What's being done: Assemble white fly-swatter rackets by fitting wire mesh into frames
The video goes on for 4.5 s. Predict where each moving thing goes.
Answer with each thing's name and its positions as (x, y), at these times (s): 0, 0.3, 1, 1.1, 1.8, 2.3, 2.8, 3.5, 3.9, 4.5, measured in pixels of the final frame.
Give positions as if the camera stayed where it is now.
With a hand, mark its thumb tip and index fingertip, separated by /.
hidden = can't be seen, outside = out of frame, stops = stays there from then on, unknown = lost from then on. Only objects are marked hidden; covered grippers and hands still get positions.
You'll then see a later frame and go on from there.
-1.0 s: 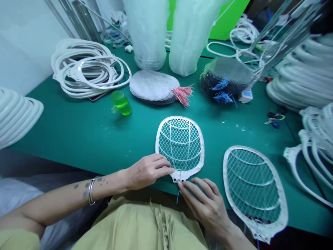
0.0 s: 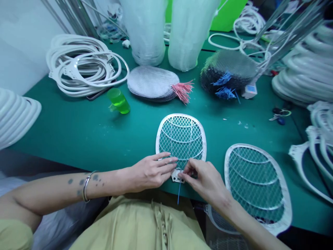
silver mesh sheet with red wire: hidden hidden hidden hidden (150, 81) (149, 73) (188, 154) (181, 152) (182, 150) (184, 148)
left hand: (169, 174)/(175, 171) (164, 177)/(174, 171) (165, 143)/(171, 126) (168, 139)/(174, 124) (159, 77)/(155, 72) (139, 67)/(149, 56) (166, 157)/(180, 154) (160, 154)/(176, 148) (163, 145)/(179, 140) (189, 142)/(192, 128)
right hand: (180, 172)/(187, 176) (181, 170)/(187, 172) (184, 172)/(200, 145) (187, 171)/(197, 147) (170, 83)/(173, 87) (186, 34)/(174, 70) unknown

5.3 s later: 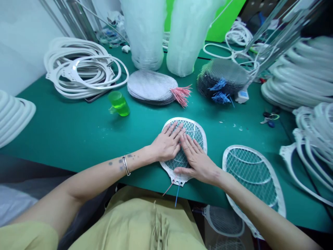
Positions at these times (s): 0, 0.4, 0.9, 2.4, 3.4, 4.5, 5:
left hand: (182, 145)/(185, 129) (176, 141)/(183, 124) (169, 154)/(181, 132) (174, 200)/(176, 195) (179, 202)/(176, 203) (181, 145)/(185, 131) (184, 145)/(192, 131)
right hand: (175, 170)/(181, 137) (175, 171)/(179, 139) (178, 169)/(179, 142) (177, 174)/(180, 141) (176, 177)/(180, 140) (188, 166)/(188, 143) unknown

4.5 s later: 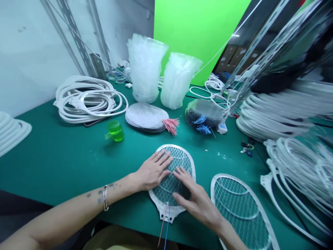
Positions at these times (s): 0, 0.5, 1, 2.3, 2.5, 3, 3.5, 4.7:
white racket frame half with mesh: (242, 214) hidden hidden (171, 178) (171, 178) stops
left hand: (170, 172)/(174, 158) (172, 172)/(180, 159) (195, 164)/(197, 160) (156, 152)/(156, 157) (155, 152)/(155, 156) (155, 153)/(152, 156) (155, 155)/(151, 159) (152, 160)/(149, 167)

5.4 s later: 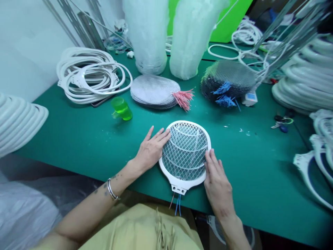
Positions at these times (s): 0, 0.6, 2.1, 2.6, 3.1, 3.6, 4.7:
small green bottle: (122, 109) (122, 109) (129, 117) (167, 176) (157, 164) (159, 140) (212, 122)
left hand: (164, 142)/(172, 134) (168, 172)/(173, 135) (140, 126)/(131, 107) (175, 194)/(175, 167) (163, 175)/(162, 152) (166, 148)/(163, 127) (223, 133)/(228, 113)
right hand: (206, 166)/(208, 151) (186, 180)/(209, 151) (181, 184)/(191, 152) (180, 184)/(191, 152) (180, 184)/(191, 152) (181, 183)/(192, 153) (182, 188)/(192, 153)

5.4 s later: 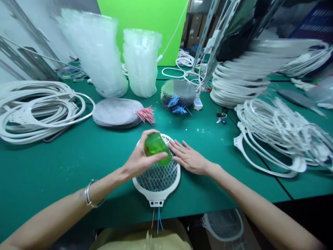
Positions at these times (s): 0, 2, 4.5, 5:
small green bottle: (158, 149) (104, 139) stops

